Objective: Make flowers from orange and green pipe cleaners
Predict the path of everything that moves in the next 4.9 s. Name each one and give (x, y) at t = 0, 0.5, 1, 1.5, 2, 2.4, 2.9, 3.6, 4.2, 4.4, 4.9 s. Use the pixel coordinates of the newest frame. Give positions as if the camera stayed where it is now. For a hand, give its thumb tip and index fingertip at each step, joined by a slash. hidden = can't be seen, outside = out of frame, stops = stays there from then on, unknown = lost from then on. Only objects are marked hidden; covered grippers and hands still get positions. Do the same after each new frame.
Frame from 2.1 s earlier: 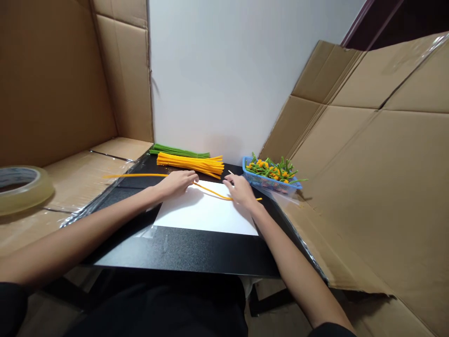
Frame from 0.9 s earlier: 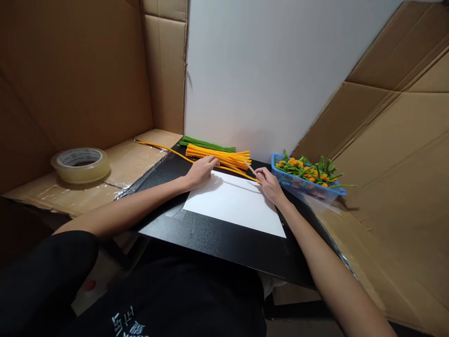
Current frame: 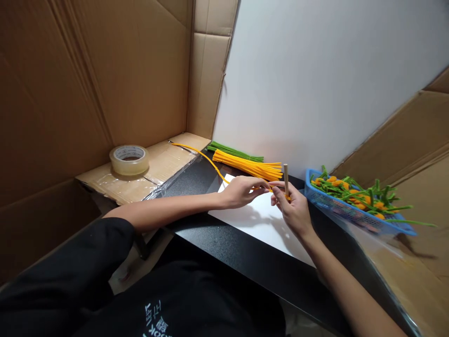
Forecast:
thin wooden stick: (286, 182) (276, 185) (275, 181) (277, 184) (274, 183) (274, 185) hidden hidden hidden hidden hidden
left hand: (268, 190)/(269, 190) (275, 201)/(274, 199) (269, 191)/(273, 190) (268, 187)/(267, 191) (267, 185)/(265, 193) (266, 186)/(265, 194) (268, 190)/(265, 197) (270, 193)/(265, 201) (269, 191)/(264, 199) (269, 194)/(264, 201) (270, 195)/(264, 203)
right hand: (272, 188)/(268, 185) (271, 190)/(264, 185) (277, 188)/(266, 193) (280, 187)/(285, 209) (275, 186)/(276, 204) (273, 188)/(266, 186) (277, 186)/(270, 192) (277, 186)/(277, 201) (277, 185)/(278, 203) (277, 185)/(276, 204) (281, 185)/(274, 205)

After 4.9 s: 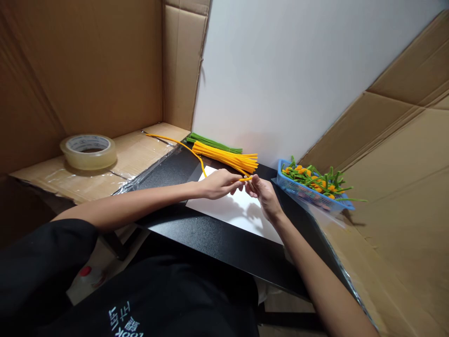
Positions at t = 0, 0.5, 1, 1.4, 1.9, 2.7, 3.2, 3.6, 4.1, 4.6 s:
orange pipe cleaner: (203, 168) (203, 168) (203, 169) (203, 168) (205, 167) (189, 178) (198, 181) stops
thin wooden stick: hidden hidden hidden hidden (260, 203) (277, 195) (267, 197) (257, 198) (255, 198) (252, 200)
left hand: (245, 184)/(239, 192) (246, 185)/(241, 193) (246, 188)/(240, 195) (236, 189)/(238, 195) (230, 196)/(228, 198) (246, 185)/(240, 186) (249, 186)/(250, 191) (254, 185)/(247, 191) (254, 185)/(253, 177) (253, 182)/(253, 178)
right hand: (254, 173)/(248, 193) (251, 175)/(253, 195) (254, 175)/(254, 197) (241, 183)/(252, 203) (225, 200)/(242, 215) (249, 182)/(253, 193) (255, 170)/(255, 192) (263, 168)/(258, 192) (258, 171)/(251, 190) (250, 174)/(247, 189)

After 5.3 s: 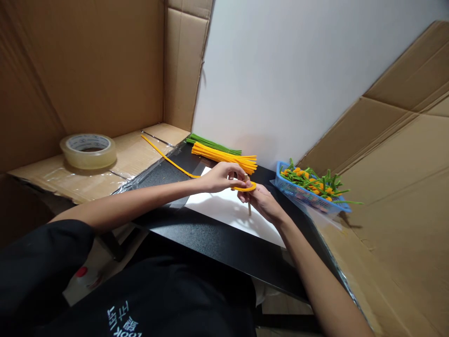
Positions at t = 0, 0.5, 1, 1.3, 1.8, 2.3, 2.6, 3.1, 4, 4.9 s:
orange pipe cleaner: (196, 177) (196, 176) (196, 175) (195, 172) (195, 171) (195, 166) (195, 153) (197, 135) (202, 153) (202, 152)
thin wooden stick: (249, 202) (252, 199) (255, 199) hidden hidden hidden hidden (263, 194) hidden (265, 194)
left hand: (248, 185)/(246, 183) (248, 177)/(245, 174) (249, 175)/(244, 174) (249, 176)/(245, 175) (249, 178)/(246, 179) (248, 181)/(247, 181) (244, 183)/(242, 184) (244, 188)/(242, 187) (243, 181)/(247, 181) (240, 182)/(240, 185)
right hand: (246, 181)/(241, 192) (254, 172)/(241, 191) (252, 173)/(242, 181) (250, 176)/(247, 190) (246, 179)/(249, 192) (243, 182)/(251, 194) (240, 184)/(243, 191) (238, 186)/(242, 194) (240, 184)/(246, 195) (239, 186)/(239, 188)

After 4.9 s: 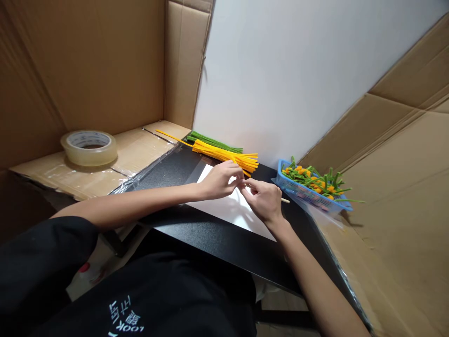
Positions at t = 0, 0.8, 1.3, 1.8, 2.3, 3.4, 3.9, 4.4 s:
orange pipe cleaner: (203, 150) (204, 149) (203, 150) (204, 151) (204, 153) (204, 167) stops
thin wooden stick: (267, 192) (268, 194) (262, 195) (260, 194) hidden (254, 198) (253, 198) (253, 189)
left hand: (242, 180)/(241, 183) (245, 181)/(239, 185) (238, 183)/(236, 176) (240, 184)/(238, 176) (240, 178)/(238, 173) (255, 180)/(252, 179) (255, 181)/(254, 179) (253, 173)/(251, 173)
right hand: (240, 184)/(241, 186) (242, 186)/(244, 189) (238, 188)/(241, 192) (236, 186)/(239, 182) (235, 183)/(240, 190) (258, 166)/(253, 180) (255, 174)/(254, 179) (249, 176)/(254, 169)

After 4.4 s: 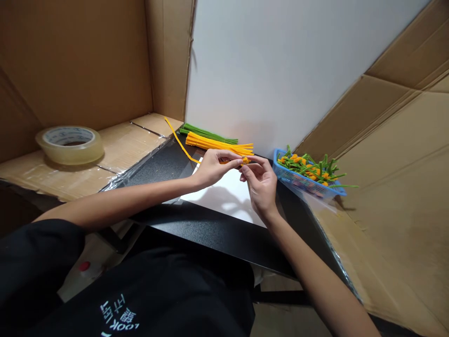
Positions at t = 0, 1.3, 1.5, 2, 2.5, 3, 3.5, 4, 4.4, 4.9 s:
orange pipe cleaner: (196, 161) (195, 161) (195, 161) (196, 161) (197, 161) (197, 160) (196, 152) (194, 151) (189, 165) (186, 168)
thin wooden stick: (248, 180) (243, 186) (242, 188) (238, 187) (239, 183) (232, 184) (230, 175) (226, 178) (220, 182) (220, 169)
right hand: (243, 166)/(248, 158) (247, 163)/(244, 162) (248, 162)/(246, 165) (249, 161)/(245, 163) (248, 161)/(242, 162) (248, 162)/(238, 162) (247, 163)/(243, 162) (250, 161)/(245, 164) (249, 162)/(244, 165) (252, 161)/(249, 161)

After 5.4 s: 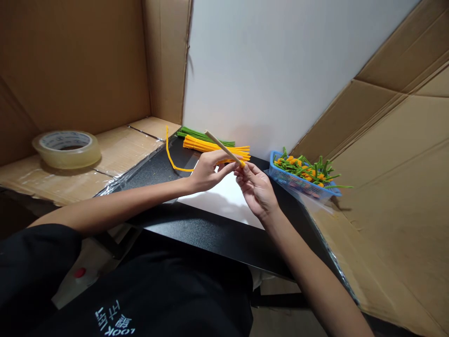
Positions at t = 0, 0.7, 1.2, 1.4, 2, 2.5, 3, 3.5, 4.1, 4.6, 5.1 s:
orange pipe cleaner: (182, 169) (183, 165) (182, 164) (184, 164) (184, 161) (187, 151) (186, 146) (177, 154) (179, 159) (182, 150) (181, 146)
thin wooden stick: (224, 149) (242, 138) (238, 139) (249, 136) (231, 141) (223, 154) (212, 178) (207, 176) (227, 152) (223, 156) (218, 173)
left hand: (241, 165)/(242, 162) (245, 164)/(237, 168) (244, 163)/(237, 167) (241, 166)/(241, 165) (236, 167)/(238, 167) (231, 169)/(230, 171) (233, 168)/(230, 169) (233, 169)/(229, 170) (236, 170)/(234, 171) (232, 171)/(229, 172) (229, 167)/(227, 169)
right hand: (243, 165)/(242, 163) (237, 175)/(233, 172) (236, 170)/(238, 168) (239, 168)/(241, 166) (240, 170)/(240, 168) (242, 172)/(238, 173) (238, 179)/(231, 177) (238, 177)/(232, 174) (250, 167)/(244, 163) (241, 170)/(238, 169) (236, 177)/(231, 176)

